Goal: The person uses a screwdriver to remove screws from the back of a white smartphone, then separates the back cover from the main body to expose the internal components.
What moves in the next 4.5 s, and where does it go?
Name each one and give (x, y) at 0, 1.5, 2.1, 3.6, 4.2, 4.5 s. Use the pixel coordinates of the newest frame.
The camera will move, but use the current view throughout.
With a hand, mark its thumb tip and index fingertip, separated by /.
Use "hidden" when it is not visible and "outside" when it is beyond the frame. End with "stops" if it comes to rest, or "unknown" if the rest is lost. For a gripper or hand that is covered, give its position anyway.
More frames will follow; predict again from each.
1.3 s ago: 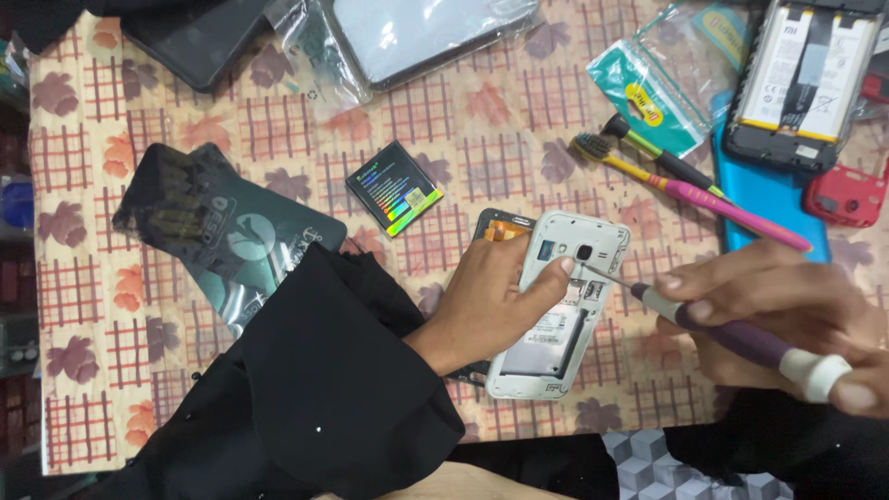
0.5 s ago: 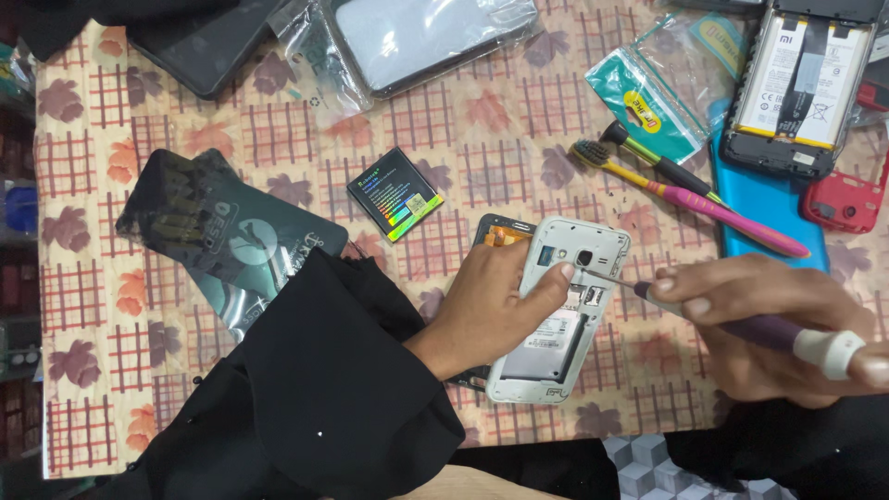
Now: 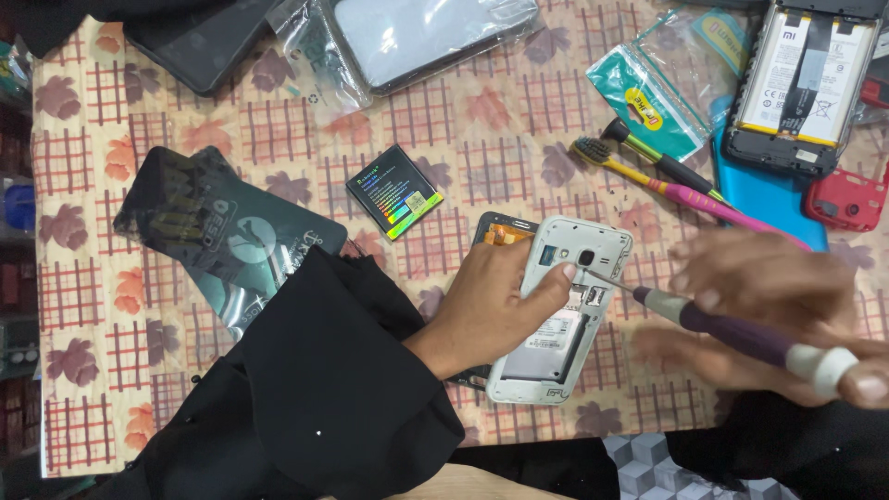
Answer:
white smartphone: (560, 311) (563, 310) (559, 311) (562, 311) (553, 290) (548, 281)
purple and white screwdriver: (728, 331) (743, 329) (728, 327) (740, 324) (607, 315) (626, 325)
left hand: (569, 269)/(567, 270) (573, 269)/(568, 272) (575, 271)/(569, 272) (577, 277)/(568, 275) (559, 251)/(548, 253) (550, 245)/(544, 245)
right hand: (667, 328)/(715, 298) (678, 315)/(708, 301) (693, 318)/(712, 284) (700, 334)/(708, 313) (666, 247)/(652, 234) (601, 318)/(621, 253)

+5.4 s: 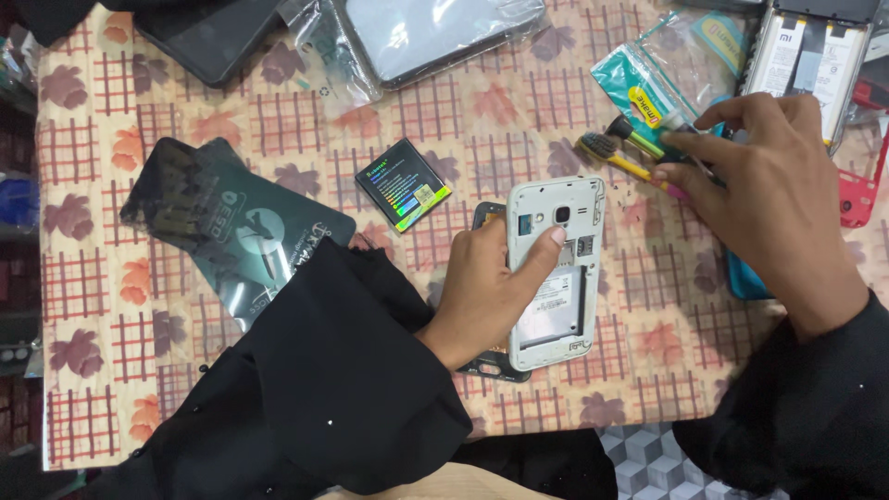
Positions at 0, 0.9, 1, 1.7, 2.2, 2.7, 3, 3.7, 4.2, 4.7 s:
purple and white screwdriver: (714, 149) (699, 170) stops
green and black screwdriver: (672, 161) (744, 276) (729, 284) (720, 274) (722, 258) (707, 267) (707, 260) (709, 254) (722, 239) (721, 254)
left hand: (558, 236)/(550, 239) (561, 235)/(557, 241) (561, 236)/(556, 242) (567, 235)/(561, 239) (568, 235)/(559, 243) (570, 237)/(564, 238) (570, 237)/(562, 241) (570, 238)/(562, 239) (586, 273)/(573, 237) (585, 282)/(567, 239)
right hand: (674, 169)/(683, 133) (740, 285)/(769, 257) (709, 298)/(735, 266) (695, 267)/(734, 231) (676, 271)/(721, 238) (657, 275)/(732, 225) (664, 283)/(737, 225) (642, 256)/(698, 206) (659, 252)/(722, 203) (657, 259)/(707, 215)

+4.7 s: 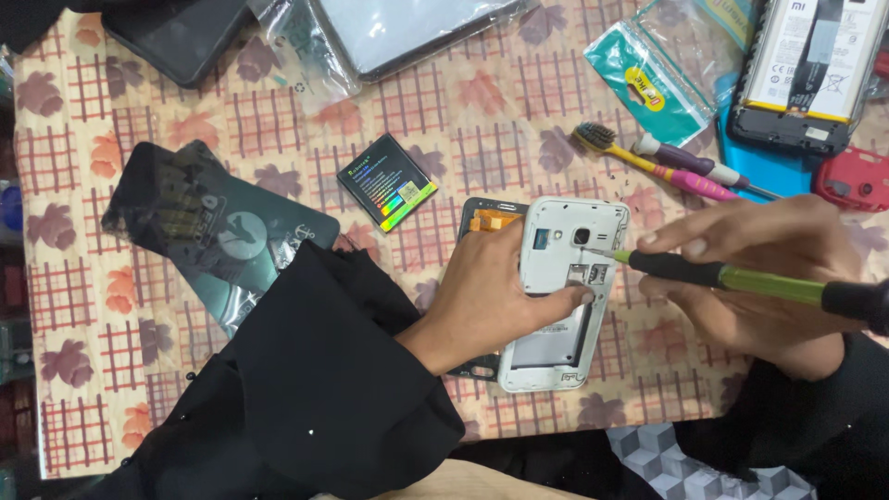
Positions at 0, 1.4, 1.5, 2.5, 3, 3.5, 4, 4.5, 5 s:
white smartphone: (563, 294) (556, 295) (557, 295) (567, 276) (565, 259) (581, 229) stops
green and black screwdriver: (728, 276) (742, 150) (728, 157) (710, 172) stops
left hand: (582, 298)/(564, 251) (567, 308)/(559, 251) (568, 307)/(560, 250) (572, 282)/(531, 248) (576, 269)/(517, 219) (548, 282)/(506, 263) (551, 282)/(506, 269) stops
right hand: (659, 275)/(713, 231) (716, 166)/(741, 80) (708, 164)/(740, 84) (583, 290)/(591, 178) (584, 277)/(594, 166) (582, 245)/(633, 139) (577, 242)/(630, 140) (578, 240)/(648, 144) (580, 240)/(652, 138)

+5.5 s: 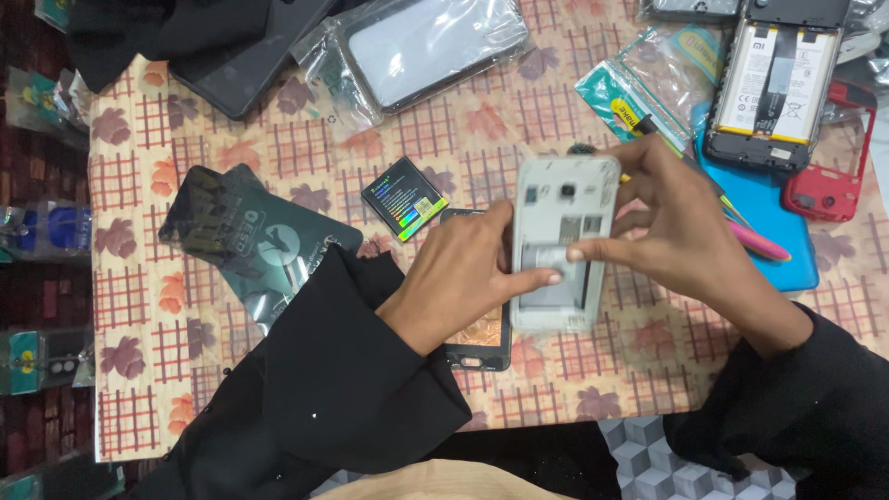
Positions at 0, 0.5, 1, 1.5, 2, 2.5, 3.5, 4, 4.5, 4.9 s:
white smartphone: (563, 243) (552, 301) (547, 303) (548, 303) (548, 304) (544, 297) (533, 284) (536, 293) stops
green and black screwdriver: (683, 158) (683, 158) (683, 158) (683, 158) (683, 158) (683, 158) (687, 154) (697, 160) (700, 196) (633, 243)
left hand: (548, 284)/(509, 236) (538, 317)/(530, 218) (536, 320)/(511, 230) (551, 279)/(518, 228) (534, 267)/(504, 237) (529, 254)/(499, 228) (521, 232)/(515, 197) (532, 252)/(521, 226) stops
right hand: (570, 248)/(606, 163) (566, 272)/(576, 224) (551, 270)/(572, 215) (564, 269)/(575, 220) (552, 298)/(578, 216) (604, 256)/(601, 196) (680, 161)/(696, 147) (691, 155)/(695, 142) (692, 198)/(847, 155) (625, 275)/(704, 255)

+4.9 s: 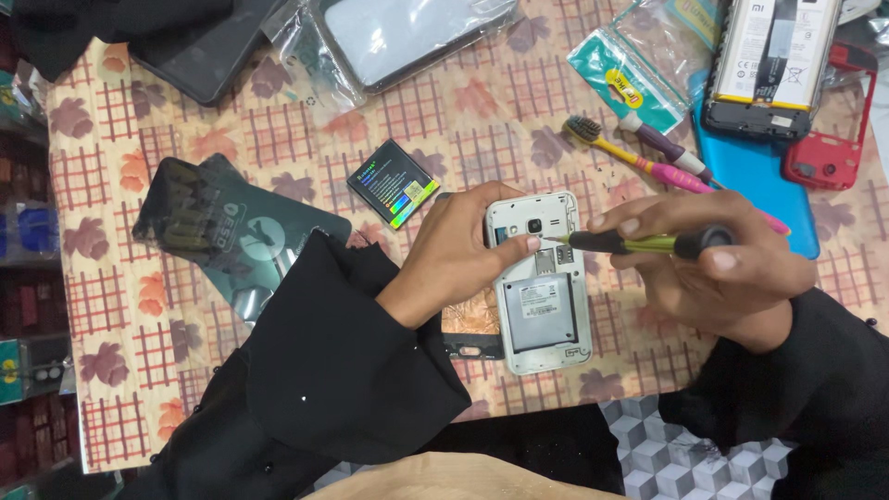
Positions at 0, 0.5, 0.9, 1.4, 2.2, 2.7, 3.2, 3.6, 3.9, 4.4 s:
green and black screwdriver: (632, 244) (616, 244) (609, 242) (598, 254) (605, 243) (609, 235) (612, 237) (608, 229) (592, 238) (601, 225)
right hand: (624, 262)/(709, 243) (599, 281)/(668, 250) (582, 247)/(650, 225) (590, 275)/(664, 266) (587, 272)/(662, 237) (582, 261)/(633, 227) (594, 252)/(632, 225) (586, 257)/(661, 213) (586, 253)/(645, 216) (572, 248)/(648, 210)

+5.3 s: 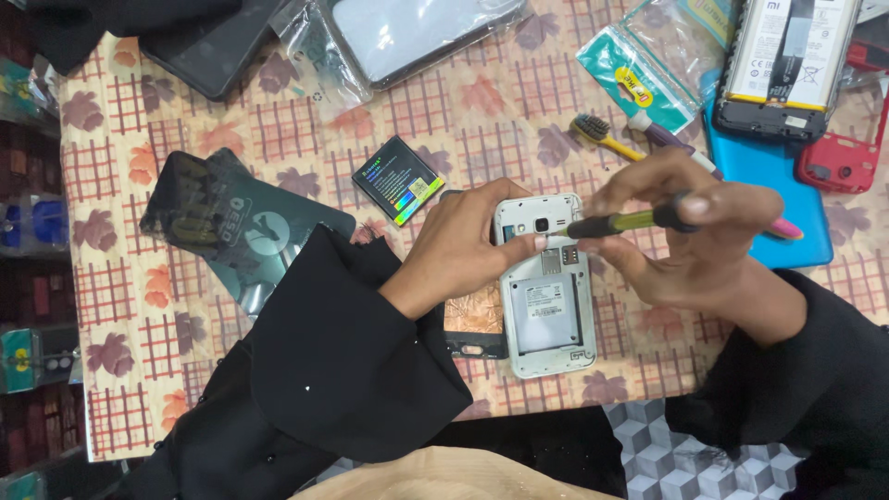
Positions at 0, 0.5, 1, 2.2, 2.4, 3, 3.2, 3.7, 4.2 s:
green and black screwdriver: (620, 222) (623, 214) (615, 225) (605, 232) (612, 224) (618, 231) (617, 228) (613, 235) (640, 237)
left hand: (539, 245)/(523, 205) (538, 247)/(521, 204) (540, 245)/(523, 203) (548, 293)/(525, 208) (547, 292)/(526, 207) (550, 292)/(527, 209) (550, 295)/(528, 210) (548, 294)/(526, 212) (549, 253)/(537, 216)
right hand: (584, 243)/(681, 195) (601, 239)/(663, 185) (592, 262)/(678, 198) (585, 245)/(612, 198) (603, 261)/(591, 216) (600, 254)/(606, 213) (604, 259)/(658, 202) (590, 255)/(642, 212) (599, 261)/(602, 234)

